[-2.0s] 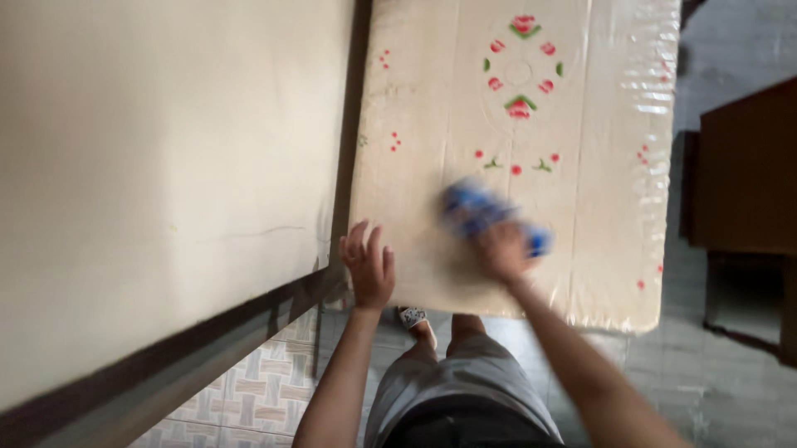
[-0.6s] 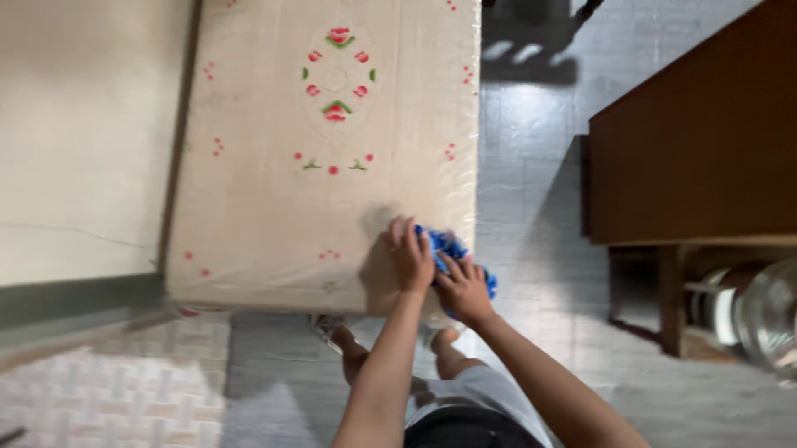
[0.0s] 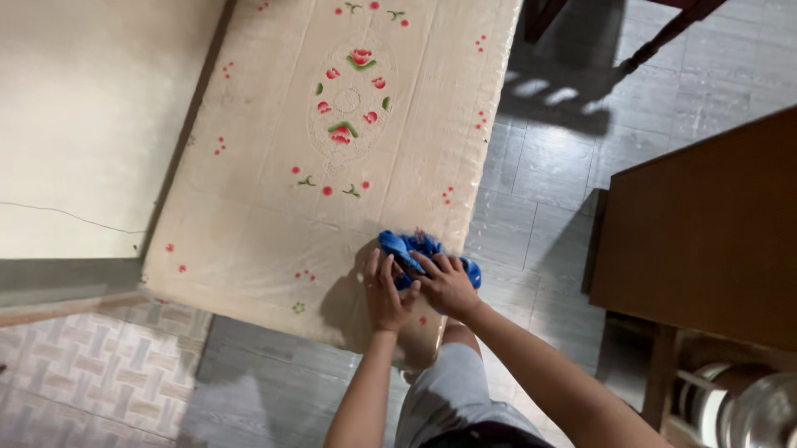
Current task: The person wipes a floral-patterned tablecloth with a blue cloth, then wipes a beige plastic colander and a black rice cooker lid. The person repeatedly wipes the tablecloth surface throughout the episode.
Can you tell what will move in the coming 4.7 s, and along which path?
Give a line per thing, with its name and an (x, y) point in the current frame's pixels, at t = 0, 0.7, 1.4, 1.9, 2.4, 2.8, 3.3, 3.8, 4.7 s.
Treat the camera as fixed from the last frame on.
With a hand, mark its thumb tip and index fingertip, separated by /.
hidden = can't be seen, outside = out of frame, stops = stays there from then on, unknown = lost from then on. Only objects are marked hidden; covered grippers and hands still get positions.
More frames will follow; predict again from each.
blue patterned cloth: (421, 258) (453, 171) (488, 9) (429, 127) (408, 211) (408, 216) (411, 210) (357, 235) (267, 230)
left hand: (419, 283)/(389, 257) (445, 185)/(416, 167) (439, 188)/(406, 176) (438, 195)/(409, 185) (363, 329)/(337, 321) (363, 303)/(350, 288) (371, 271)/(370, 249) (228, 265)/(210, 249) (207, 236)/(184, 223)
right hand: (424, 290)/(413, 276) (469, 200)/(448, 186) (489, 32)/(487, 10) (438, 148)/(417, 127) (416, 238)/(403, 222) (412, 243)/(401, 220) (412, 240)/(404, 216) (346, 260)/(350, 232) (263, 267)/(248, 240)

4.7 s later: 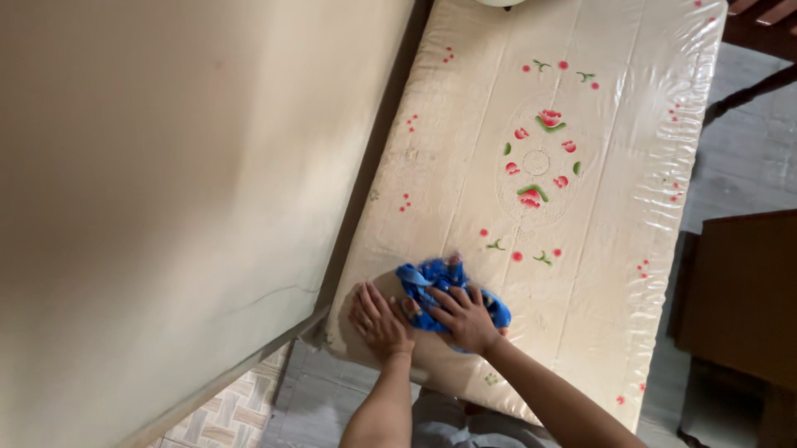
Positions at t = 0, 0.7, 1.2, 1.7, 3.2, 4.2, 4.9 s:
blue patterned cloth: (446, 291) (428, 268) (516, 196) (425, 275) (438, 171) (372, 304) (455, 188)
left hand: (393, 299)/(368, 283) (395, 298)/(368, 283) (396, 297)/(368, 281) (402, 302)/(370, 284) (425, 200)/(440, 172) (368, 339)/(377, 315) (443, 208)/(457, 194)
right hand: (441, 330)/(429, 303) (431, 297)/(421, 278) (488, 221)/(503, 198) (421, 319)/(422, 286) (443, 196)/(450, 171) (380, 349)/(387, 315) (465, 217)/(469, 194)

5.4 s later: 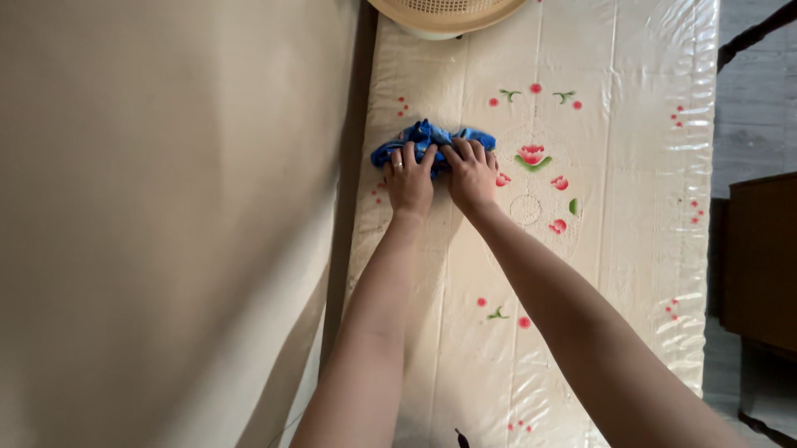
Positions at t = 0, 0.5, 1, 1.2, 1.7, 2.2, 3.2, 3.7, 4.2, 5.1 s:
blue patterned cloth: (431, 146) (431, 281) (375, 425) (392, 398) (448, 223) (447, 212) (610, 398) (410, 388) (646, 435) (652, 400)
left hand: (424, 168)/(433, 150) (427, 315)/(438, 293) outside/(381, 437) (387, 432)/(401, 408) (437, 247)/(455, 227) (440, 249)/(452, 222) (379, 435)/(384, 408) outside/(393, 423) (393, 437)/(390, 415) (444, 413)/(438, 388)
right hand: (452, 168)/(444, 148) (451, 314)/(449, 293) outside/(392, 439) (415, 435)/(412, 411) (468, 252)/(465, 227) (469, 246)/(464, 224) (574, 411)/(602, 398) (404, 423)/(399, 402) (596, 425)/(631, 415) (601, 397)/(637, 393)

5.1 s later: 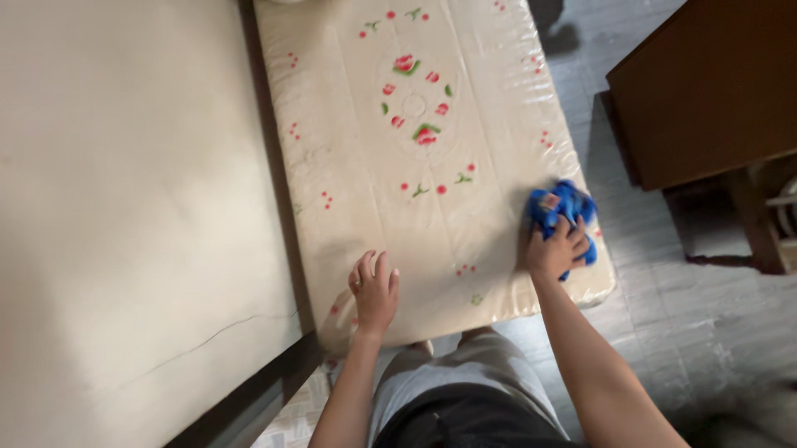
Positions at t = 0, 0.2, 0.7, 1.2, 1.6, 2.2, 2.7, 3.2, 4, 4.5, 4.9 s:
blue patterned cloth: (563, 218) (508, 223) (548, 187) (418, 156) (439, 100) (524, 224) (536, 222) (533, 197) (501, 67) (484, 29) (487, 16)
left hand: (397, 273)/(385, 254) (425, 246)/(414, 226) (423, 213)/(406, 196) (426, 216)/(410, 201) (425, 215)/(407, 195) (440, 220)/(419, 203) (559, 253)/(539, 215) (568, 205)/(536, 187) (519, 82)/(508, 67) (506, 42)/(476, 22) (499, 36)/(471, 28)
right hand: (529, 234)/(552, 219) (493, 247)/(507, 223) (538, 212)/(544, 186) (435, 180)/(413, 160) (439, 128)/(436, 104) (520, 260)/(519, 226) (592, 249)/(582, 220) (626, 188)/(612, 168) (542, 73)/(522, 55) outside outside

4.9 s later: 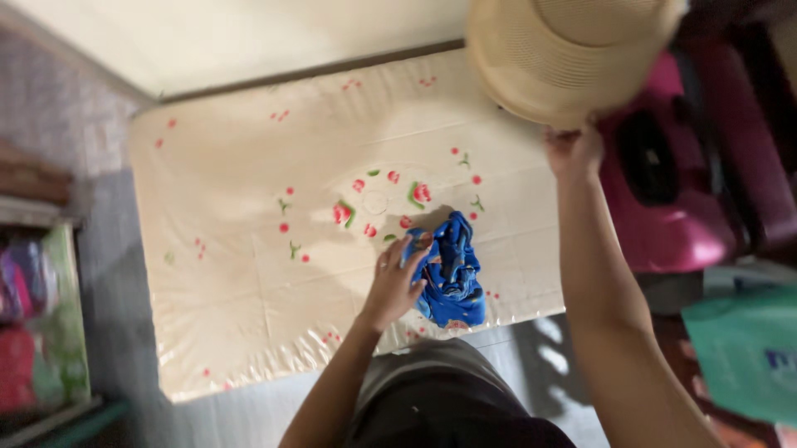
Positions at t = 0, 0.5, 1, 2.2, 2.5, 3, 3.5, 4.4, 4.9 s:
blue patterned cloth: (448, 271) (440, 275) (440, 275) (440, 275) (440, 275) (440, 275) (440, 275) (437, 280) (395, 227)
beige plastic colander: (573, 47) (544, 39) (262, 178) (201, 235) stops
white rice cooker body: (429, 120) (429, 120) (429, 120) (429, 120) (429, 120) (483, 81) (441, 137) (368, 228) (331, 261)
rice cooker pot with black glass lid: hidden hidden (563, 26) (563, 26) (563, 26) (579, 12) (527, 69) (426, 164) (391, 192)
left hand: (422, 282)/(424, 250) (375, 266)/(363, 240) (265, 263)/(233, 250) (213, 337)/(191, 349) (296, 290)/(272, 269) (355, 272)/(350, 250) (363, 262)/(362, 242) (361, 219)/(369, 218) (335, 251)/(342, 241)
right hand: (581, 116)/(577, 118) (594, 104)/(594, 96) (364, 233)/(342, 226) (500, 56)/(493, 54) (511, 60)/(504, 62) (494, 66)/(491, 58) (473, 149)/(459, 142) (418, 290)/(429, 269) (395, 274)/(405, 246)

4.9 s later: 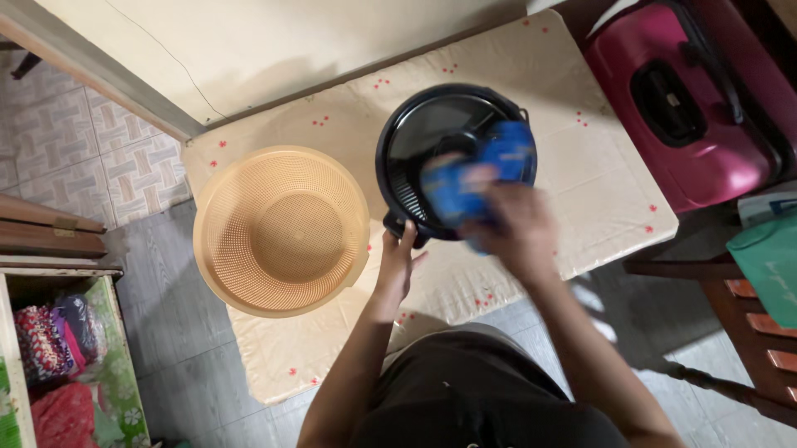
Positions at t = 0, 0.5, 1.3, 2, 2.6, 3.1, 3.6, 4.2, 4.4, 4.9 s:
blue patterned cloth: (479, 178) (495, 190) (437, 98) (425, 208) (568, 220) (526, 204) (548, 199) (464, 157) (374, 114) (522, 220)
white rice cooker body: (432, 214) (415, 218) (399, 229) (445, 173) (495, 112) stops
rice cooker pot with black glass lid: (455, 159) (454, 165) (451, 171) (453, 161) (450, 169) (447, 167) (429, 159) (401, 239) (441, 251) (371, 212)
left hand: (407, 225)/(407, 219) (402, 222)/(403, 220) (399, 221)/(404, 218) (392, 230)/(405, 225) (380, 217)/(357, 208) (396, 197)/(370, 181) (363, 204)/(351, 197) (318, 236)/(312, 206) (342, 239)/(332, 205) (294, 233)/(294, 212)
right hand: (479, 226)/(491, 194) (509, 203)/(507, 175) (431, 126)/(420, 100) (404, 243)/(400, 202) (570, 218)/(576, 202) (504, 202)/(516, 189) (515, 221)/(518, 209) (475, 182)/(454, 115) (460, 121)/(449, 81) (595, 135)/(595, 110)

